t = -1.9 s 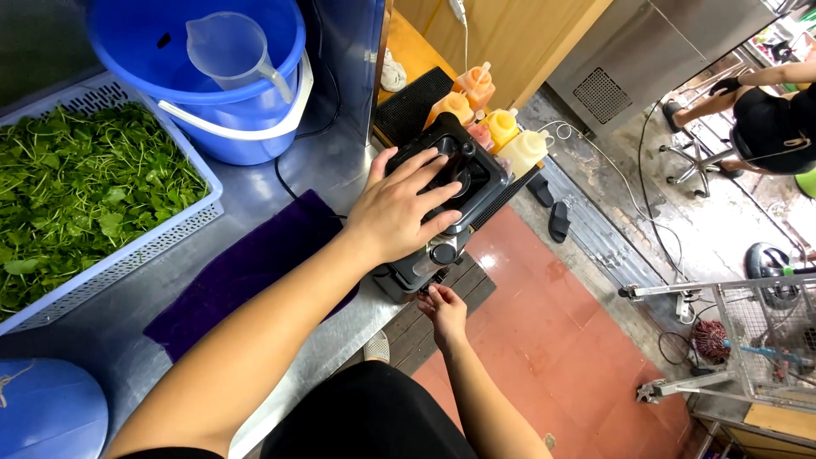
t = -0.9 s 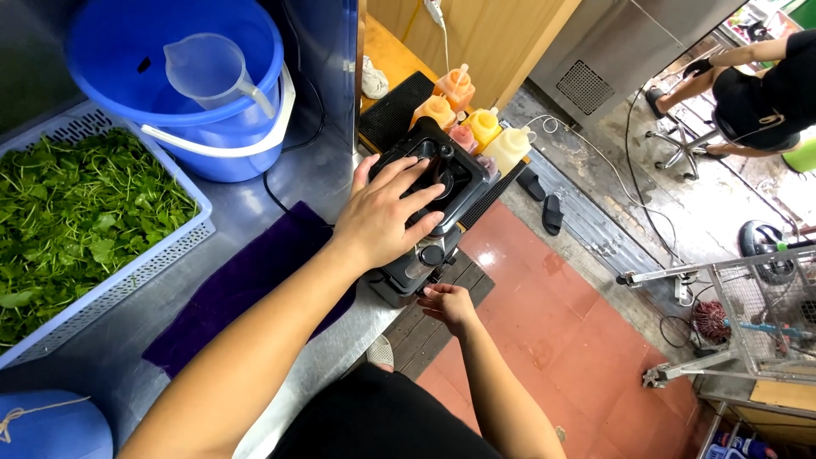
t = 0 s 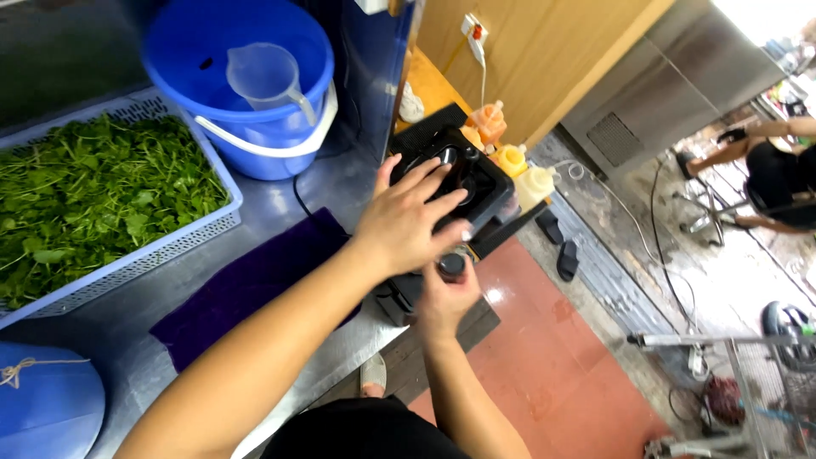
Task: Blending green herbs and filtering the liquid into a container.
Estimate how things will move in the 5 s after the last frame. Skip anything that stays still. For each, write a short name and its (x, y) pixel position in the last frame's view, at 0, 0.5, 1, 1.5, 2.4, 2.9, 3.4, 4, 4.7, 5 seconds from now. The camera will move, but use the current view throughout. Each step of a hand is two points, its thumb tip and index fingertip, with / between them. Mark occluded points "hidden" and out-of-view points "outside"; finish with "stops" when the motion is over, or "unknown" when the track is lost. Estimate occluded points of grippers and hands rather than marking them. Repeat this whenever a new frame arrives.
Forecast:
clear blender jar: (440, 240) (340, 241) (245, 275) (222, 281) (248, 282) (278, 288) (328, 279) (330, 292) (40, 316) outside
black blender lid with tamper: (449, 181) (293, 188) (173, 250) (158, 257) (140, 274) (125, 303) (194, 314) (232, 312) stops
left hand: (464, 225)/(463, 194) (368, 231)/(312, 172) (271, 268)/(179, 225) (236, 270)/(166, 244) (198, 283)/(140, 267) (42, 342)/(85, 299) (153, 349)/(177, 313) (221, 336)/(229, 331) outside outside
right hand: (428, 252)/(436, 251) (344, 262)/(354, 248) (270, 287)/(274, 276) (251, 300)/(269, 302) (258, 316)/(273, 309) (316, 311)/(330, 309) (372, 304)/(378, 299) (378, 321)/(383, 304) (96, 323)/(132, 303) (42, 307)/(57, 289)

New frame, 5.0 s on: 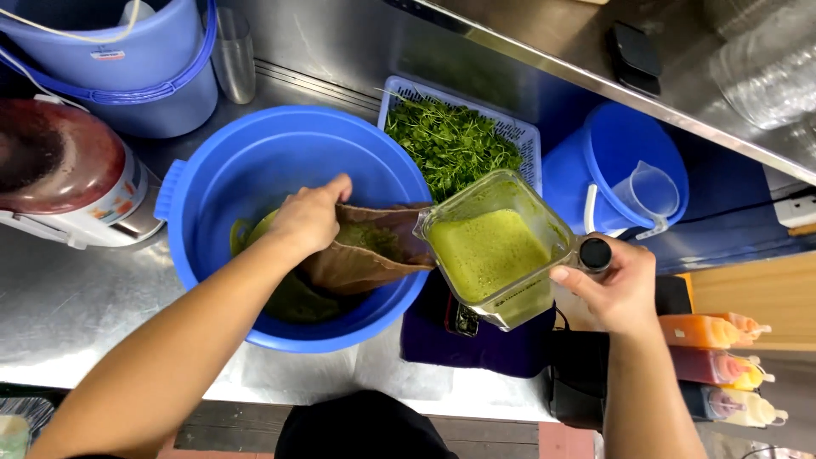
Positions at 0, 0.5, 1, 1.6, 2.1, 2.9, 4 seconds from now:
clear blender jar: (495, 252) (487, 230) (498, 226) (496, 221) (492, 217) (455, 217) (473, 215)
brown cloth filter bag: (363, 247) (361, 234) (362, 231) (359, 229) (356, 230) (350, 234) (355, 237)
left hand: (327, 219)/(341, 202) (318, 233)/(329, 186) (316, 233)/(329, 182) (315, 228)/(325, 174) (314, 225)/(328, 175) (319, 230)/(328, 200) (321, 235)/(335, 190)
right hand: (555, 272)/(573, 270) (532, 233)/(549, 225) (523, 223)/(542, 218) (497, 209)/(527, 193) (467, 203)/(527, 195) (384, 210)/(443, 185) (450, 197)/(507, 190)

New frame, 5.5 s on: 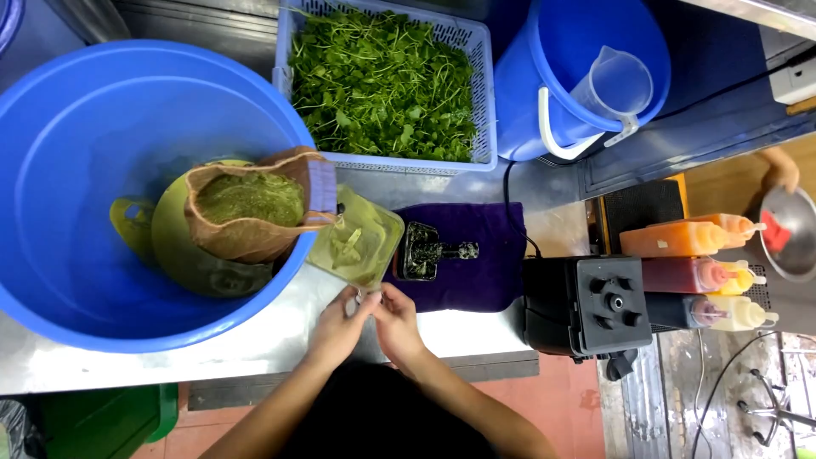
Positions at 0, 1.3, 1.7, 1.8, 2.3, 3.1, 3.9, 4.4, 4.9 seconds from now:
clear blender jar: (354, 238) hidden (365, 230) (363, 226) (382, 197) (390, 202) (398, 162) (403, 153) (409, 177)
handful of green herbs: hidden hidden hidden hidden (416, 125) (377, 143) (411, 95) (402, 120) (396, 187)
right hand: (367, 301)/(363, 286) (357, 77)/(359, 54) (372, 90)/(375, 70) (380, 90)/(384, 71) (429, 112)/(458, 112) (413, 153)/(376, 152) (438, 79)/(452, 56) (422, 144)/(416, 131) (411, 175)/(396, 166)

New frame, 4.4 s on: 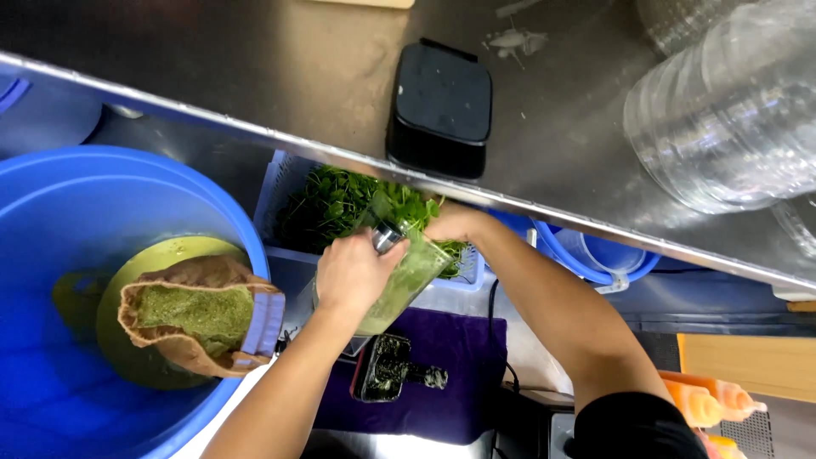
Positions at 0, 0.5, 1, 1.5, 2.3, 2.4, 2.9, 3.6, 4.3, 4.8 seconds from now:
clear blender jar: (389, 272) (391, 299) (395, 286) (398, 277) (381, 287) (375, 289) (364, 293) (381, 282) (361, 292) (372, 378)
handful of green herbs: (408, 210) (390, 275) (403, 267) (408, 264) (387, 284) (380, 288) (370, 293) (362, 287) (356, 298) (359, 375)
handful of green herbs: hidden hidden hidden hidden hidden hidden hidden (404, 294) (367, 287) (397, 372)
left hand: (405, 245)/(374, 255) (415, 290)/(381, 297) (401, 311)/(373, 312) (399, 307)/(371, 312) (368, 326)/(354, 323) (362, 329)/(347, 326) (354, 337)/(341, 327) (384, 316)/(353, 319) (348, 348)/(321, 341) (368, 440)/(332, 429)
right hand: (424, 239)/(420, 222) (408, 266)/(395, 252) (418, 293)/(390, 268) (418, 243)/(416, 225) (404, 245)/(396, 245) (410, 224)/(408, 219) (412, 225)/(414, 209) (384, 299)/(382, 291) (354, 330)/(356, 302) (502, 394)/(487, 382)

